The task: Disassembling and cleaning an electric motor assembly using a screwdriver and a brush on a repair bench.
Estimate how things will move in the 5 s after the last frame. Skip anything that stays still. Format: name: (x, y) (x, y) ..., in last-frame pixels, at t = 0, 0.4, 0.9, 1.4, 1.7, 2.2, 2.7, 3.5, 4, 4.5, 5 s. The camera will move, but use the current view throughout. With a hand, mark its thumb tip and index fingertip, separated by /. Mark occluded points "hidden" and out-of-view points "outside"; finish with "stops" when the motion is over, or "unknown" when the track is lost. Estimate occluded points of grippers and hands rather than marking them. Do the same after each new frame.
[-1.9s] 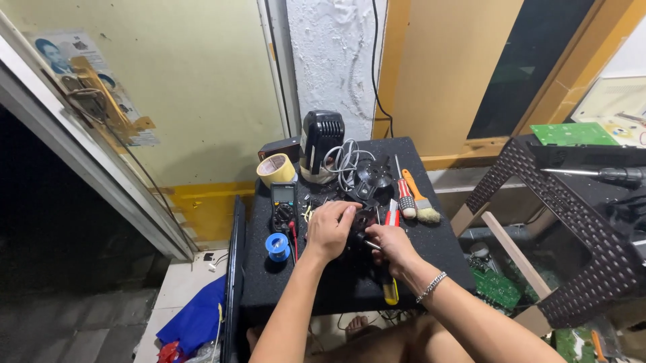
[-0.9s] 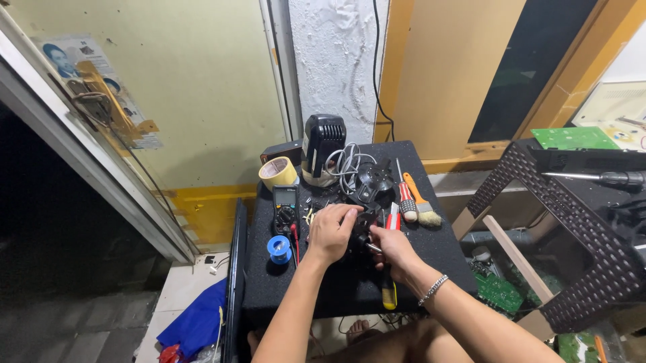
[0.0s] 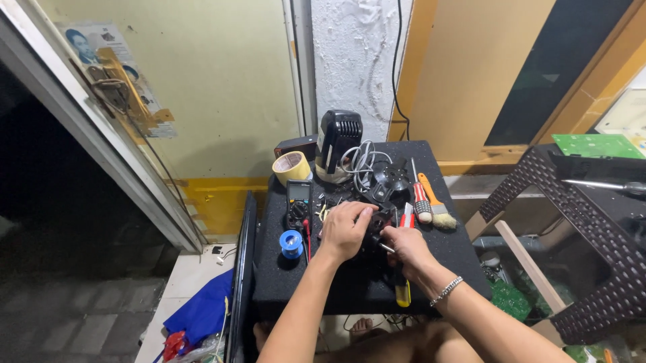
electric motor assembly: (371, 232) (374, 234) (375, 227) (363, 237) (365, 234) (372, 225) (375, 230) (359, 224) (359, 224) (365, 231) (368, 231)
yellow and black screwdriver: (401, 279) (404, 282) (405, 292) (403, 286) (407, 285) hidden hidden (433, 232) (434, 229) (430, 226) (430, 279)
left hand: (368, 209)/(378, 210) (371, 210)/(378, 210) (372, 211)/(378, 212) (370, 209)/(380, 208) (369, 208)/(379, 208) (369, 208)/(376, 205) (388, 213)/(397, 205) (322, 177)/(325, 178) (329, 179)/(332, 181) (377, 211)/(374, 207) (377, 216)/(377, 214)
right hand: (379, 233)/(384, 239) (383, 232)/(387, 242) (383, 233)/(386, 238) (384, 225)/(385, 238) (383, 235)/(386, 238) (416, 228)/(408, 222) (413, 213)/(412, 181) (417, 223)/(412, 220) (418, 219)/(412, 219) (409, 229)/(411, 221) (443, 300)/(441, 279)

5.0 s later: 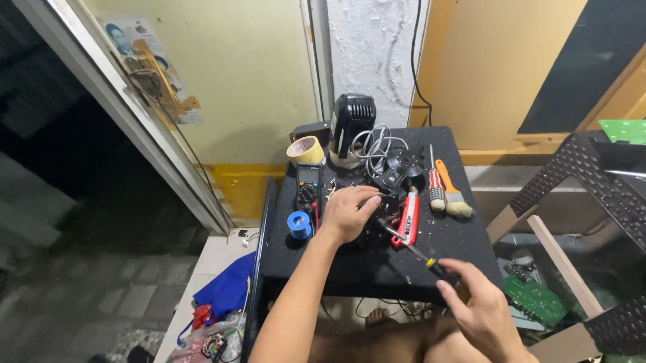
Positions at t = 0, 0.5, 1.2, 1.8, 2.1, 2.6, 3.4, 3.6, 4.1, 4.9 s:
yellow and black screwdriver: (430, 263) (413, 269) (410, 272) (412, 264) (409, 262) (404, 254) (433, 269) (440, 268) (437, 251) (443, 258)
left hand: (377, 198)/(381, 197) (377, 196)/(380, 196) (377, 197)/(380, 197) (376, 197)/(380, 196) (376, 198)/(378, 196) (377, 198)/(379, 196) (374, 197)/(376, 192) (372, 196)/(373, 191) (362, 229)/(348, 211) (365, 233)/(355, 214)
right hand: (442, 285)/(442, 264) (423, 287)/(422, 269) (421, 287)/(419, 270) (423, 270)/(415, 263) (411, 275)/(414, 258) (414, 272)/(408, 266) (389, 245)/(392, 245) (393, 238)/(394, 244) (385, 238)/(392, 242) (390, 239)/(390, 239)

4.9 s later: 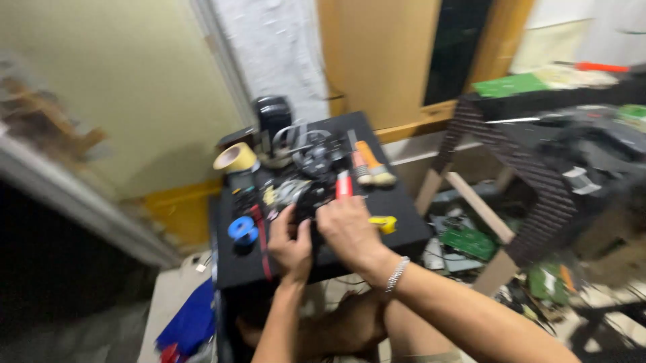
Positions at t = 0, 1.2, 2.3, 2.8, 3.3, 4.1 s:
yellow and black screwdriver: (376, 223) (381, 220) (387, 225) hidden hidden (370, 181)
left hand: (306, 220)/(292, 205) (309, 215)/(307, 216) stops

